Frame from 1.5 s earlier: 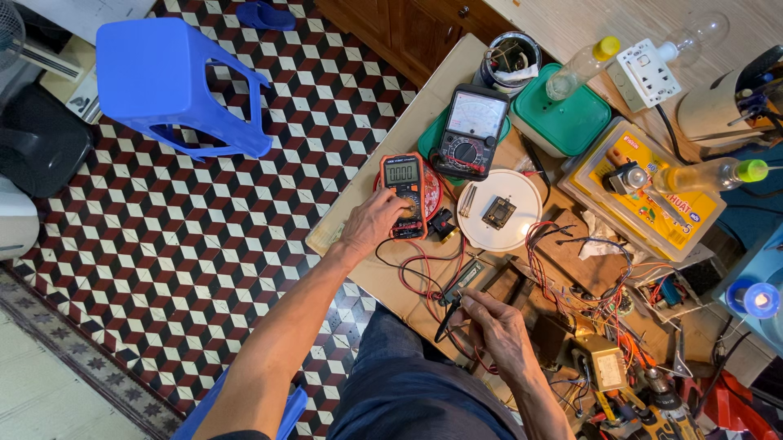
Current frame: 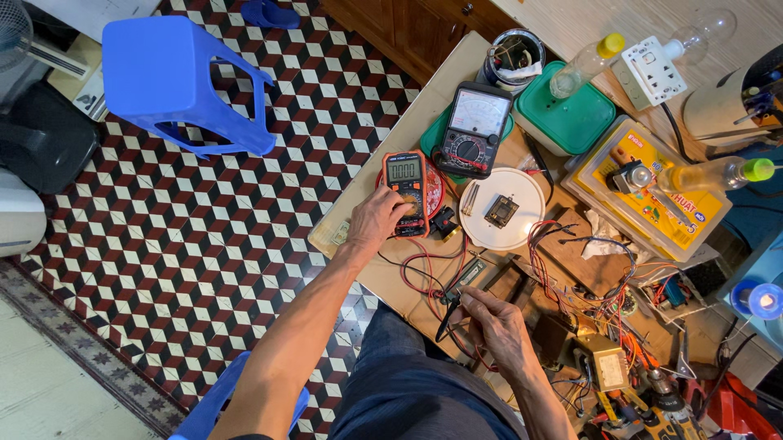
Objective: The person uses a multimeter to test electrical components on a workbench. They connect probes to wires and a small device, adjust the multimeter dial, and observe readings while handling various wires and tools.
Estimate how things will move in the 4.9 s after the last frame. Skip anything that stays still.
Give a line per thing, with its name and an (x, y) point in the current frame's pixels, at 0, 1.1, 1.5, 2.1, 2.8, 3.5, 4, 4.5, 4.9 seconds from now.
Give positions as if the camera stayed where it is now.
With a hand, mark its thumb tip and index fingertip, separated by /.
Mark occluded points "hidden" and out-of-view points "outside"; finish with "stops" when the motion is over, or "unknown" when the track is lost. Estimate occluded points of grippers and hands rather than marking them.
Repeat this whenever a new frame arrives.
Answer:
red test probe with lead: (475, 332) (501, 354) (518, 387) (649, 437) (634, 438) (590, 436) outside outside (579, 428)
black test probe with lead: (447, 318) (468, 326) (493, 351) (549, 392) (515, 361) (522, 387) (540, 409) (546, 408) (545, 399)
thin transformer lead wires: (575, 394) (575, 394) (575, 394) (575, 394) (575, 394) (560, 405) (573, 419) (573, 413) (571, 399)
left hand: (410, 206)/(399, 203) (491, 325)/(493, 321) (522, 357)/(523, 355) (569, 382)/(568, 375) (543, 354)/(537, 351) (545, 391)/(542, 382) (567, 414)/(567, 406) (574, 410)/(572, 407) (576, 402)/(568, 394)
right hand: (471, 299)/(460, 290) (510, 330)/(500, 313) (535, 364)/(525, 344) (671, 416)/(645, 410) (652, 411)/(627, 394) (588, 416)/(574, 401) (589, 427)/(571, 403) (589, 419)/(572, 398) (580, 403)/(567, 382)

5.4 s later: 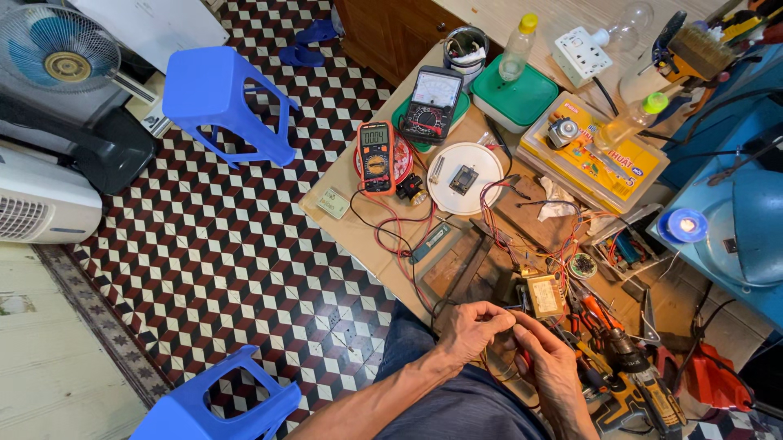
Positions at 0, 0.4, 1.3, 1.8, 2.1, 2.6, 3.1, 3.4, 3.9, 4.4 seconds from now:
red test probe with lead: (521, 359) (521, 359) (498, 343) (455, 310) (431, 304) (383, 275) (365, 252) (369, 248) (366, 251) (364, 258)
black test probe with lead: (485, 321) (485, 322) (462, 308) (429, 277) (413, 269) (362, 255) (334, 237) (340, 234) (337, 238) (335, 241)
thin transformer lead wires: (511, 323) (511, 324) (490, 318) (515, 345) stops
left hand: (510, 319)/(508, 320) (511, 319)/(508, 321) (488, 305)/(486, 308) (449, 278)/(452, 280) (432, 271)/(437, 275) (377, 246)/(384, 256) (347, 222)/(354, 232) (353, 223)/(361, 232) (352, 226)/(358, 236) (348, 231)/(355, 241)
right hand: (521, 329)/(513, 315) (522, 330)/(513, 316) (497, 316)/(489, 303) (459, 289)/(459, 278) (438, 282)/(444, 273) (383, 248)/(380, 248) (399, 192)/(412, 206) (393, 195)/(404, 208) stops

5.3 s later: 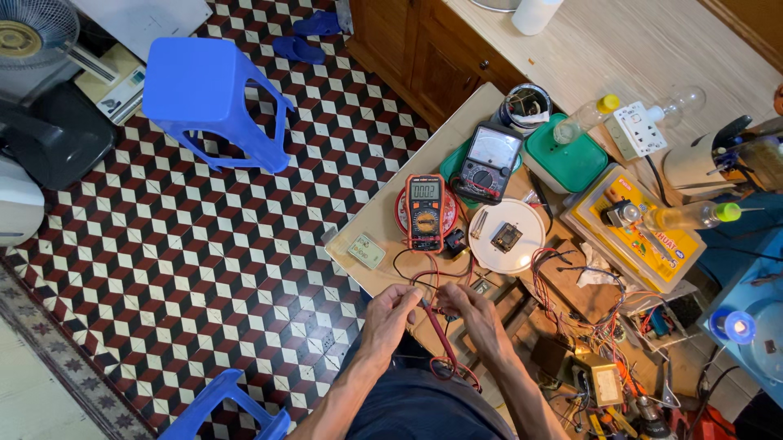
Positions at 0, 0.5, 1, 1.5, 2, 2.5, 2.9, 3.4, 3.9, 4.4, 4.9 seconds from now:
red test probe with lead: (436, 326) (444, 328) (448, 331) (448, 331) (434, 313) (405, 334) (412, 330) (416, 326) (423, 331) (425, 338) (443, 356)
black test probe with lead: (401, 303) (414, 300) (420, 299) (419, 298) (402, 293) (371, 316) (379, 310) (385, 305) (394, 303) (398, 307) (422, 320)
left hand: (419, 292)/(421, 297) (428, 288)/(431, 292) (436, 290)/(437, 293) (437, 290)/(437, 295) (419, 282)/(421, 289) (382, 302)/(388, 309) (392, 297)/(397, 303) (400, 293)/(404, 299) (410, 292)/(412, 299) (411, 295)/(413, 300) (438, 311)/(437, 317)
right hand: (454, 284)/(443, 291) (447, 308)/(432, 311) (451, 309)/(438, 306) (449, 309)/(436, 308) (449, 293)/(430, 295) (440, 247)/(443, 238) (438, 244)/(446, 246) (443, 265)/(450, 260) (446, 300)/(446, 298) (426, 320)/(412, 322) (445, 337)/(435, 334)

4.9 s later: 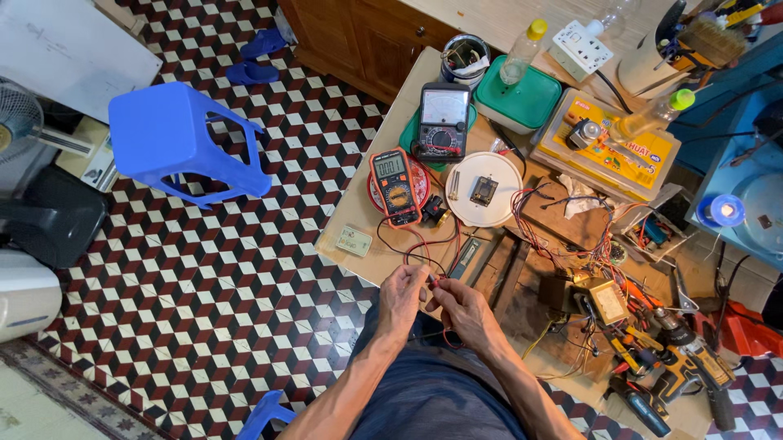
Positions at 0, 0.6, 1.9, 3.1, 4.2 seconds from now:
red test probe with lead: (443, 308) (525, 320) (642, 398) (661, 392) (650, 393)
black test probe with lead: (414, 281) (469, 278) (566, 343) (598, 343) (517, 353)
thin transformer lead wires: (575, 345) (575, 345) (604, 351) (628, 361) (583, 345)
left hand: (425, 267)/(427, 274) (486, 272)/(487, 276) (598, 356)/(574, 330) (622, 343)/(619, 347) (528, 342)/(527, 342)
right hand: (439, 289)/(431, 290) (528, 320)/(523, 310) (640, 373)/(620, 362) (670, 365)/(639, 342) (652, 363)/(629, 347)

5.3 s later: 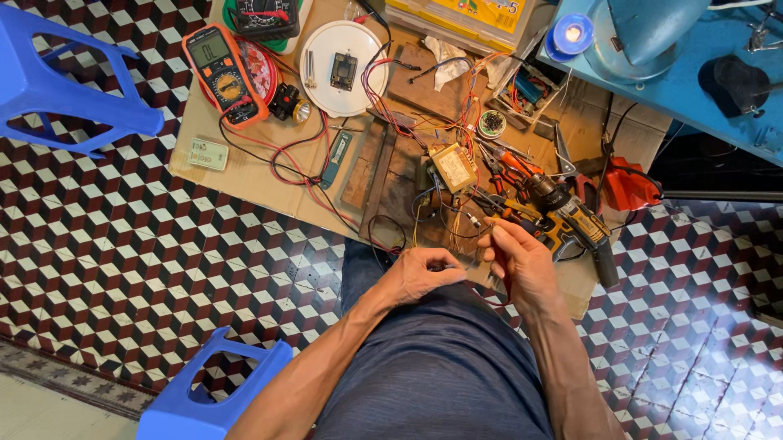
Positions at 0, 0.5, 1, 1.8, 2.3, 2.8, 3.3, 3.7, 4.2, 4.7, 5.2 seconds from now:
red test probe with lead: (498, 254) (501, 269) (489, 249) (480, 240) (478, 233) (473, 230) (473, 229) (473, 229) (474, 228) (486, 236) (504, 244)
black test probe with lead: (422, 262) (425, 243) (405, 246) (426, 230) (422, 230) (415, 225) (415, 222) stops
thin transformer lead wires: (447, 222) (456, 229) (454, 218) (454, 205) (449, 206) (444, 204) (444, 201) (444, 201) (445, 201) (444, 201) (458, 213)
left hand: (462, 274)/(460, 273) (448, 241)/(442, 237) (405, 218)/(422, 223) (437, 219)/(444, 207) (432, 211)/(438, 202) (426, 214)/(431, 206) (427, 211)/(432, 205) (428, 211)/(432, 206) (427, 210)/(433, 206) (419, 208)/(424, 202) (422, 209)/(425, 203)
right hand: (499, 230)/(487, 219) (488, 241)/(474, 229) (487, 216)/(471, 210) (483, 207)/(464, 201) (478, 204)/(458, 200) (474, 206)/(456, 203) (475, 205)/(459, 200) (475, 206)/(458, 200) (473, 203)/(455, 202) (482, 214)/(469, 209) (501, 220)/(489, 217)

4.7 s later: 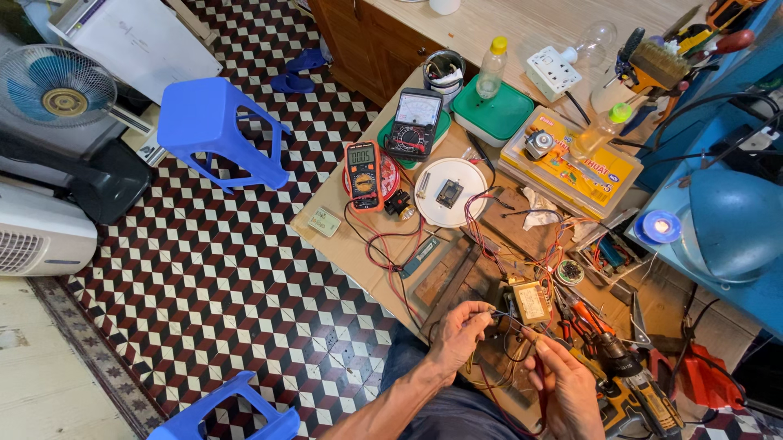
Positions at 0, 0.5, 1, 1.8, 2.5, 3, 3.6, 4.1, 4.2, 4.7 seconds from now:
red test probe with lead: (542, 369) (558, 385) (553, 380) (547, 377) (547, 378) (544, 379) (501, 398) (485, 403) (483, 404) (474, 412)
black test probe with lead: (472, 324) (475, 325) (476, 324) (476, 325) (475, 328) (474, 329) (454, 326) (437, 334) (436, 334) (453, 349)
thin transformer lead wires: (509, 320) (519, 337) (519, 336) (515, 335) (514, 338) (512, 338) (489, 345) (475, 354) (474, 355) (481, 362)
left hand: (488, 317)/(492, 313) (489, 318)/(492, 315) (490, 319)/(493, 314) (492, 322)/(494, 316) (490, 323)/(493, 321) (490, 325)/(492, 322) (467, 334)/(473, 331) (449, 338)/(455, 337) (448, 340)/(454, 338) (467, 355)/(476, 355)
right hand: (543, 346)/(531, 336) (560, 360)/(548, 353) (551, 351)/(540, 345) (545, 348)/(534, 342) (543, 348)/(531, 343) (542, 346)/(530, 341) (515, 369)/(506, 360) (503, 377)/(494, 367) (502, 379)/(494, 369) (496, 394)/(490, 383)

